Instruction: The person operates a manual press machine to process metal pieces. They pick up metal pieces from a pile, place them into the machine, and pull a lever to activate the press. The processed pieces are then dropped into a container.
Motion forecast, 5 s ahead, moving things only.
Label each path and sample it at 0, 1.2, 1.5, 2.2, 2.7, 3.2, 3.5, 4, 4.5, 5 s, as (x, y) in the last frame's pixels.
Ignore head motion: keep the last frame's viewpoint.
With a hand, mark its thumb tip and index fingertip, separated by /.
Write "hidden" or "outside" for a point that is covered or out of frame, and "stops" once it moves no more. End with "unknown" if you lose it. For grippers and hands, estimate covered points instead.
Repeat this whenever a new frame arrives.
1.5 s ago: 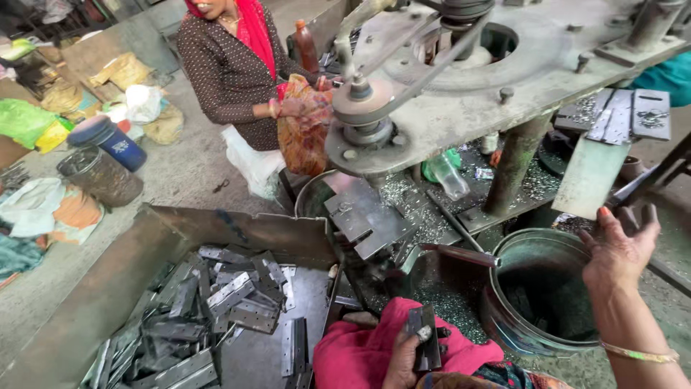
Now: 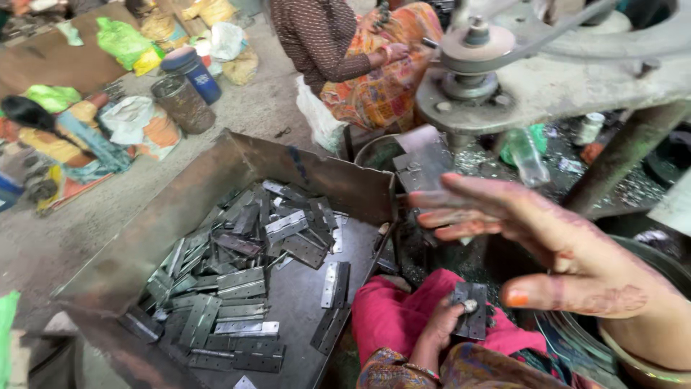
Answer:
dark steel hinge: (469, 310) (469, 329) (467, 328) (439, 304) (451, 290) (472, 196) (470, 203) (464, 198) (459, 195) (457, 190)
bent metal pipe lever: hidden (508, 234) (504, 233) (485, 235) (485, 235) (503, 230) (497, 228) (499, 238) (504, 258) (506, 263)
left hand: (471, 304)/(475, 295) (473, 320)/(477, 310) (471, 320)/(473, 308) (449, 286)/(452, 278) (440, 258)/(440, 249) (489, 237)/(492, 210) (486, 231)/(466, 214) (478, 222)/(459, 203) (474, 220)/(454, 204) (463, 221)/(450, 204)
right hand: (502, 286)/(454, 177) (526, 218)/(534, 220) (524, 219)/(533, 223) (511, 228)/(515, 225) (511, 226)/(516, 224) (520, 220)/(525, 216) (513, 228)/(520, 222) (526, 240)/(531, 238) (532, 264)/(538, 262) (536, 279)/(544, 273)

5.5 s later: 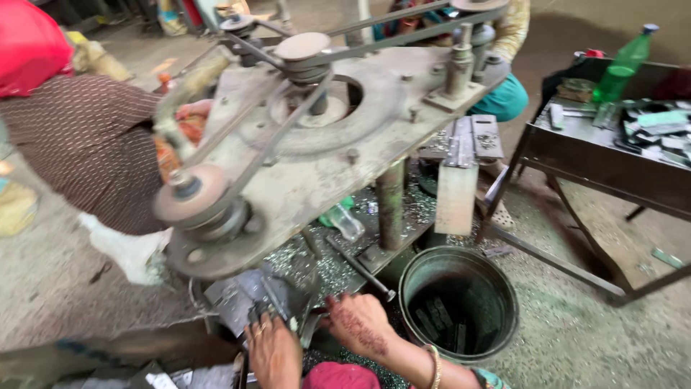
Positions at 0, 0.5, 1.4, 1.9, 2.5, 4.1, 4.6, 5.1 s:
dark steel hinge: (270, 299) (266, 306) (273, 301) (270, 318) (273, 314) hidden hidden (272, 308)
bent metal pipe lever: (327, 310) (321, 317) (336, 308) (334, 318) (319, 317) (312, 287) (329, 308) (329, 308)
left hand: (287, 331)/(272, 316) (285, 343)/(263, 319) (299, 325)/(280, 315) (297, 342)/(275, 332) (293, 340)/(275, 328) unknown
right hand: (322, 324)/(336, 308) (328, 326)/(333, 316) (275, 158)/(294, 36) (341, 334)/(348, 314) (340, 341)/(344, 334) (301, 316)/(308, 304) (365, 305)/(373, 265) unknown

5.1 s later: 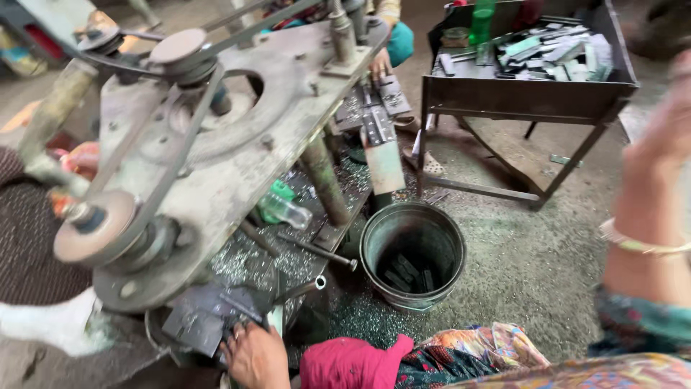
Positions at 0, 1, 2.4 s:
dark steel hinge: (242, 309) (230, 308) (213, 298)
bent metal pipe lever: (298, 291) (280, 295) (311, 292)
left hand: (272, 327)/(251, 329) (253, 318)/(242, 320) (230, 306)/(222, 306)

